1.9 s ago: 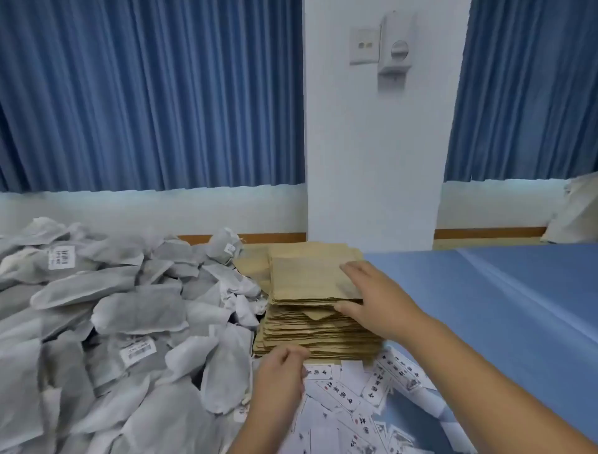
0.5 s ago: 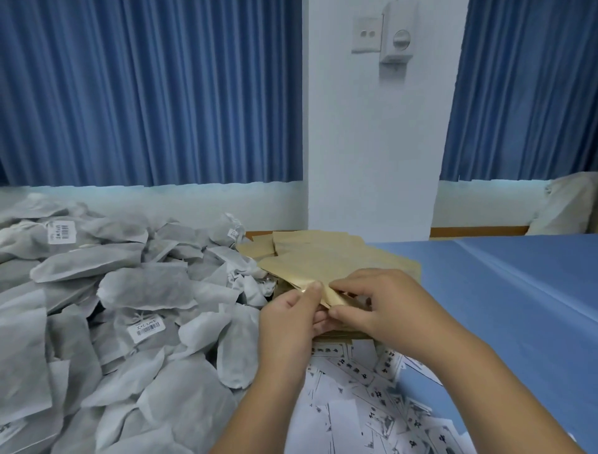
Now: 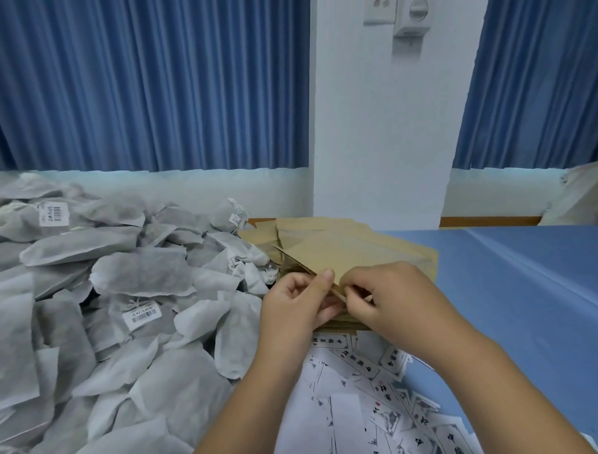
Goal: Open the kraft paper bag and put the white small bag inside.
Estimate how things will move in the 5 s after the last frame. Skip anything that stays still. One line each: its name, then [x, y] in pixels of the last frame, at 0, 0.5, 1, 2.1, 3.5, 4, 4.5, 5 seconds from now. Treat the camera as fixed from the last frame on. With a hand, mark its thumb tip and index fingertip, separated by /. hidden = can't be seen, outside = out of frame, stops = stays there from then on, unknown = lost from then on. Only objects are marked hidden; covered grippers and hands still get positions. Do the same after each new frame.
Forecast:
kraft paper bag: [355, 257] [350, 262] [325, 268] [332, 270] [337, 262] [342, 258] [350, 264] [338, 271]
small white sachet: [200, 318] [200, 318] [200, 318] [200, 318] [235, 268] [330, 295] [327, 275] [326, 259]
left hand: [334, 272]/[323, 289] [331, 299]/[351, 295] [329, 305]/[343, 297] [308, 284]/[309, 283] [251, 279]/[233, 242] [323, 303]/[342, 278] [324, 273]/[313, 261] [333, 257]/[322, 262]
right hand: [345, 286]/[348, 297] [335, 291]/[339, 295] [351, 266]/[355, 275] [364, 249]/[350, 255] [359, 254]/[338, 260] [357, 248]/[343, 256] [347, 247]/[328, 252] [336, 244]/[318, 253]

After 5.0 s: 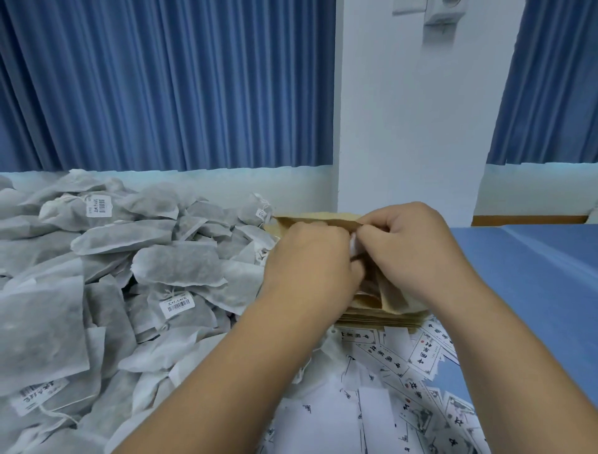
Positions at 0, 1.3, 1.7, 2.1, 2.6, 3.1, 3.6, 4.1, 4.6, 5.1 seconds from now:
kraft paper bag: [369, 262] [361, 226] [370, 224] [352, 235] [347, 243] [350, 243] [356, 245] [366, 226] [387, 245] [375, 232]
small white sachet: [358, 248] [384, 258] [383, 233] [367, 245] [365, 250] [370, 250] [374, 250] hidden hidden hidden
small white sachet: [322, 356] [322, 356] [322, 356] [322, 356] [322, 353] [315, 317] [308, 312] [346, 254] [392, 253] [387, 252]
left hand: [363, 248]/[352, 253] [341, 272]/[358, 260] [297, 225]/[295, 236] [278, 317]/[271, 300] [313, 324]/[306, 318] [321, 318]/[312, 302] [299, 320]/[298, 296] [320, 276]/[341, 235] [370, 245]/[379, 226] [382, 262]/[377, 238]
right hand: [367, 235]/[348, 243] [379, 206]/[383, 229] [403, 200]/[388, 218] [382, 212]/[367, 231] [378, 217]/[363, 235] [383, 215]/[371, 234] [386, 218]/[376, 230] [386, 212]/[372, 221] [392, 209]/[377, 215] [395, 197]/[389, 212]

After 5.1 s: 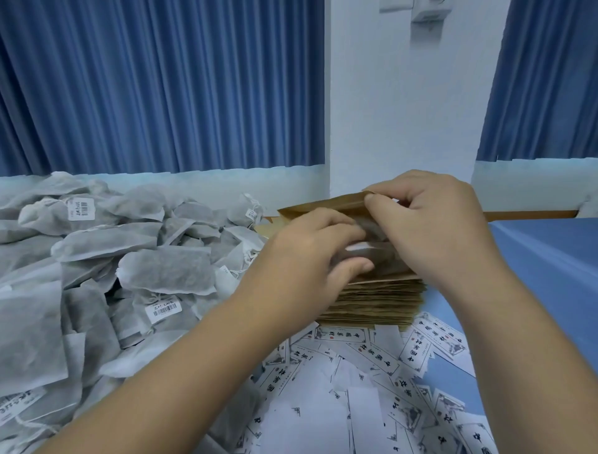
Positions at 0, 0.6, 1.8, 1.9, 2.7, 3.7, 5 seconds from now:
kraft paper bag: [360, 229] [351, 235] [330, 226] [331, 223] [347, 220] [343, 210] [343, 237]
small white sachet: [166, 270] [166, 270] [352, 258] [352, 254] [370, 259] [362, 234] [308, 245]
left hand: [366, 260]/[362, 235] [346, 263]/[356, 272] [326, 272]/[327, 264] [325, 268]/[331, 259] [334, 261]/[354, 243] [373, 278]/[362, 252] [305, 216]/[321, 209]
right hand: [379, 193]/[373, 209] [372, 198]/[367, 204] [359, 211]/[343, 218] [367, 206]/[349, 210] [366, 199]/[360, 193] [367, 183]/[346, 177] [341, 270]/[323, 269]

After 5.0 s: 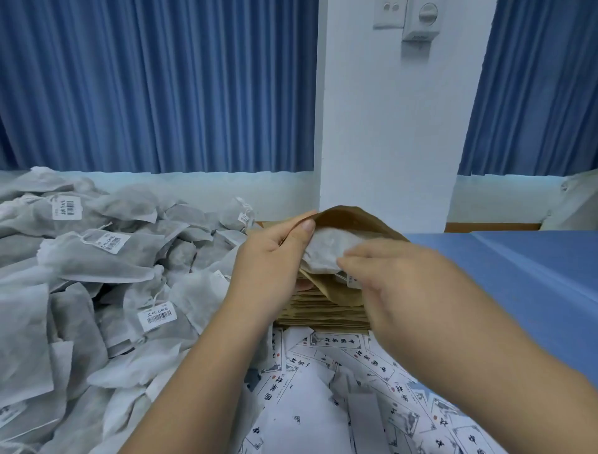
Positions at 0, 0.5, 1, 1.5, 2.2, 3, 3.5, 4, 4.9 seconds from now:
kraft paper bag: [348, 243] [363, 240] [395, 239] [381, 248] [370, 253] [361, 244] [349, 255] [354, 251] [362, 247]
small white sachet: [329, 250] [346, 247] [362, 245] [376, 243] [356, 241] [356, 243] [355, 245] hidden hidden
white paper label: [367, 423] [367, 423] [367, 423] [367, 423] [358, 368] [340, 301] [331, 266] hidden hidden
left hand: [311, 222]/[326, 215] [333, 227]/[354, 225] [337, 224]/[356, 226] [321, 233]/[337, 225] [320, 246]/[335, 228] [331, 253]/[345, 234] [309, 236]/[318, 223] [304, 289]/[309, 287] [322, 280]/[343, 251]
right hand: [352, 275]/[332, 274] [352, 278]/[334, 262] [373, 283]/[339, 260] [358, 300]/[336, 300] [371, 360]/[384, 354] [359, 264]/[351, 270] [381, 287]/[381, 278] [395, 264]/[402, 274] [399, 272]/[402, 278]

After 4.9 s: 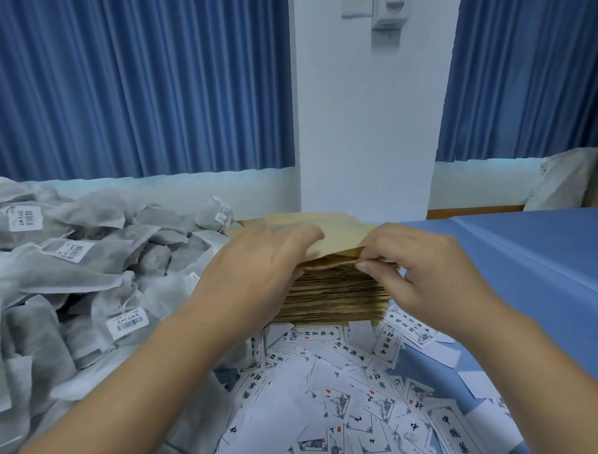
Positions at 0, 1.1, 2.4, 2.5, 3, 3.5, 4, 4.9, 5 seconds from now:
kraft paper bag: [327, 239] [302, 245] [303, 252] [303, 252] [292, 254] [307, 247] [385, 225] outside outside
left hand: [291, 275]/[309, 244] [244, 272]/[240, 276] [288, 284]/[275, 287] [287, 284]/[276, 287] [312, 288]/[296, 298] [302, 272]/[298, 274] [271, 252]/[249, 256] outside outside
right hand: [363, 262]/[367, 267] [373, 261]/[371, 260] [344, 282]/[346, 285] [342, 284]/[345, 286] [331, 294]/[333, 297] [388, 216]/[384, 233] [398, 290]/[390, 247] outside outside

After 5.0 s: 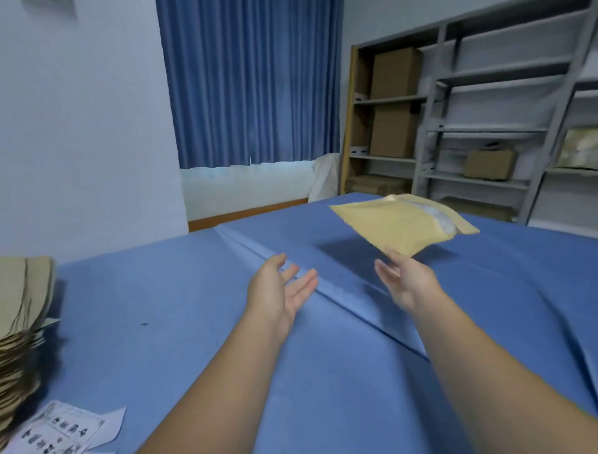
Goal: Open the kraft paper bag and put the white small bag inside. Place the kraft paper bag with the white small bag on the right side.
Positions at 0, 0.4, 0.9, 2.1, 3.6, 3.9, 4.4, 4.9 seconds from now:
kraft paper bag: [404, 223] [426, 243] [426, 243] hidden hidden hidden hidden hidden
kraft paper bag: [14, 292] [14, 292] [14, 292] outside outside outside outside outside
left hand: [286, 258]/[290, 260] [217, 273]/[224, 269] outside outside outside outside unknown
right hand: [384, 249]/[389, 253] [291, 275]/[290, 278] outside unknown

